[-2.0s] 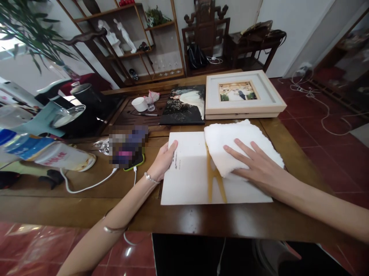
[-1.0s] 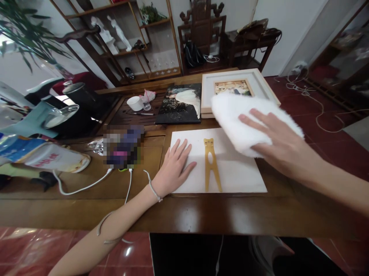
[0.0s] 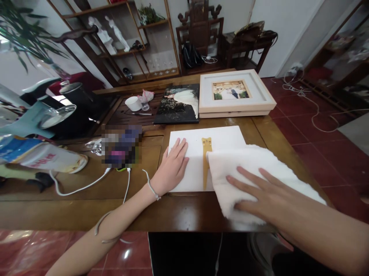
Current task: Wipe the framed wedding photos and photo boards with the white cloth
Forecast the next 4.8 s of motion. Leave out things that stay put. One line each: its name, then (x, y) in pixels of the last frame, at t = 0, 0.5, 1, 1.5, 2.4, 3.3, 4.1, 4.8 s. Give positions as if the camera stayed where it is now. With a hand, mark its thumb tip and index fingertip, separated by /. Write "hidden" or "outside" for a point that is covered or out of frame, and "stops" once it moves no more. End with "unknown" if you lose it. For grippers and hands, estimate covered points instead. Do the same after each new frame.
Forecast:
white cloth: (259, 186) (237, 138) (239, 148) (244, 172) (238, 192) (235, 195) (233, 193) (204, 161)
left hand: (187, 158)/(191, 144) (187, 158)/(191, 144) (187, 158)/(190, 144) (188, 158)/(194, 145) (189, 158)/(194, 145) (185, 160)/(194, 144) (185, 160)/(193, 144) (177, 147)/(181, 131)
right hand: (254, 200)/(232, 204) (245, 156)/(217, 152) (248, 168)/(217, 162) (233, 191)/(211, 185) (211, 218)/(215, 213) (206, 220)/(210, 218) (202, 220)/(205, 216) (190, 188)/(187, 186)

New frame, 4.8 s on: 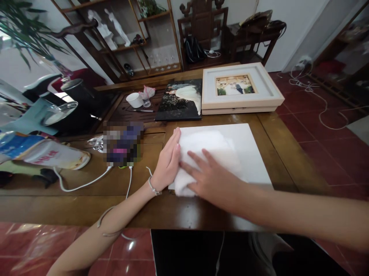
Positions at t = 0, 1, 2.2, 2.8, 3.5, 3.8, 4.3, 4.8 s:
white cloth: (206, 159) (200, 128) (246, 124) (266, 187) (249, 140) (264, 187) (242, 127) (260, 185)
left hand: (179, 145)/(183, 128) (191, 155)/(197, 147) stops
right hand: (192, 187)/(189, 184) (204, 141)/(187, 143) (257, 139)/(234, 139) (262, 212)/(268, 227) (251, 163)/(239, 164) (268, 218)/(262, 222) (247, 146)/(232, 144) (258, 212)/(256, 221)

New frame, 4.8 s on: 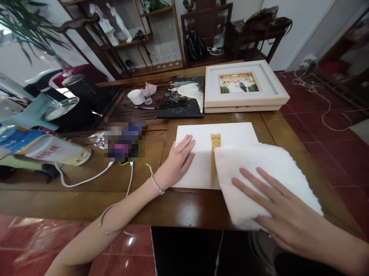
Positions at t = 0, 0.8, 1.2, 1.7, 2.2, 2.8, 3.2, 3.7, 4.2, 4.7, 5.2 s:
white cloth: (264, 185) (243, 152) (238, 165) (233, 133) (234, 177) (226, 129) (242, 193) (225, 128) (219, 182) (228, 135) (235, 183)
right hand: (261, 212)/(259, 221) (235, 178)/(225, 177) (232, 192)/(224, 191) (228, 154)/(212, 148) (225, 202)/(222, 201) (224, 149)/(207, 144) (220, 233)/(213, 214) (219, 147)/(203, 140) (207, 213)/(204, 207) (232, 153)/(212, 151) (207, 208)/(208, 201)

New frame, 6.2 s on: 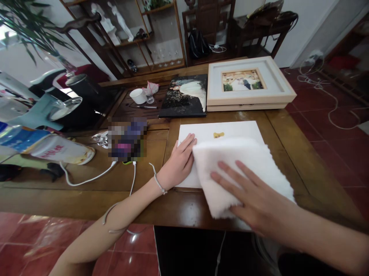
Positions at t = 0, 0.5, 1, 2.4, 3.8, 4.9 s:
white cloth: (239, 178) (244, 132) (256, 175) (258, 151) (256, 132) (260, 154)
right hand: (232, 203)/(231, 205) (243, 152)/(226, 148) (252, 203)/(246, 207) (257, 177)/(248, 179) (258, 155)/(248, 157) (267, 178)/(243, 174)

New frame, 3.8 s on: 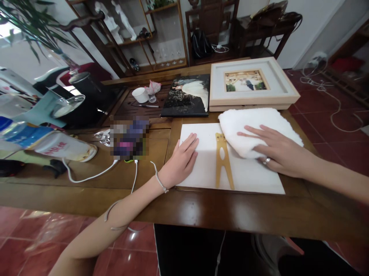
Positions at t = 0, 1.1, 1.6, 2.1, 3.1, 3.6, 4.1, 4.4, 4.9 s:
white cloth: (258, 133) (262, 155) (256, 138) (249, 166) (245, 170) (237, 141) (243, 176) (243, 151) (235, 168)
right hand: (260, 156)/(250, 157) (269, 179)/(245, 174) (251, 162)/(233, 155) (248, 198)/(226, 187) (236, 200)/(220, 189) (229, 165)/(214, 156) (234, 209)/(218, 194) (241, 177)/(221, 170) (220, 195)/(216, 190)

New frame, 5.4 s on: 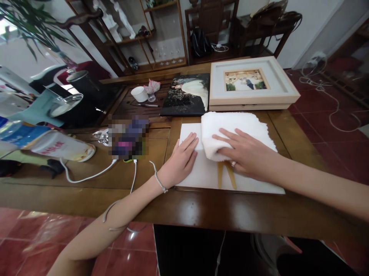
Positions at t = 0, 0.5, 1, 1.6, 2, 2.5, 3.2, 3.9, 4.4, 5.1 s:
white cloth: (236, 136) (223, 187) (233, 140) (246, 182) (240, 137) (256, 167) (261, 132) (262, 154) (277, 151) (259, 135)
left hand: (196, 152)/(202, 138) (191, 144)/(197, 129) (198, 153)/(198, 134) (196, 154)/(200, 139) stops
right hand: (231, 159)/(213, 152) (212, 213)/(211, 210) (234, 164)/(218, 160) (231, 208)/(229, 205) (240, 159)/(223, 153) (253, 192)/(247, 196) (258, 153)/(248, 153) (259, 179)/(249, 179) (270, 176)/(261, 178) (248, 155)/(238, 151)

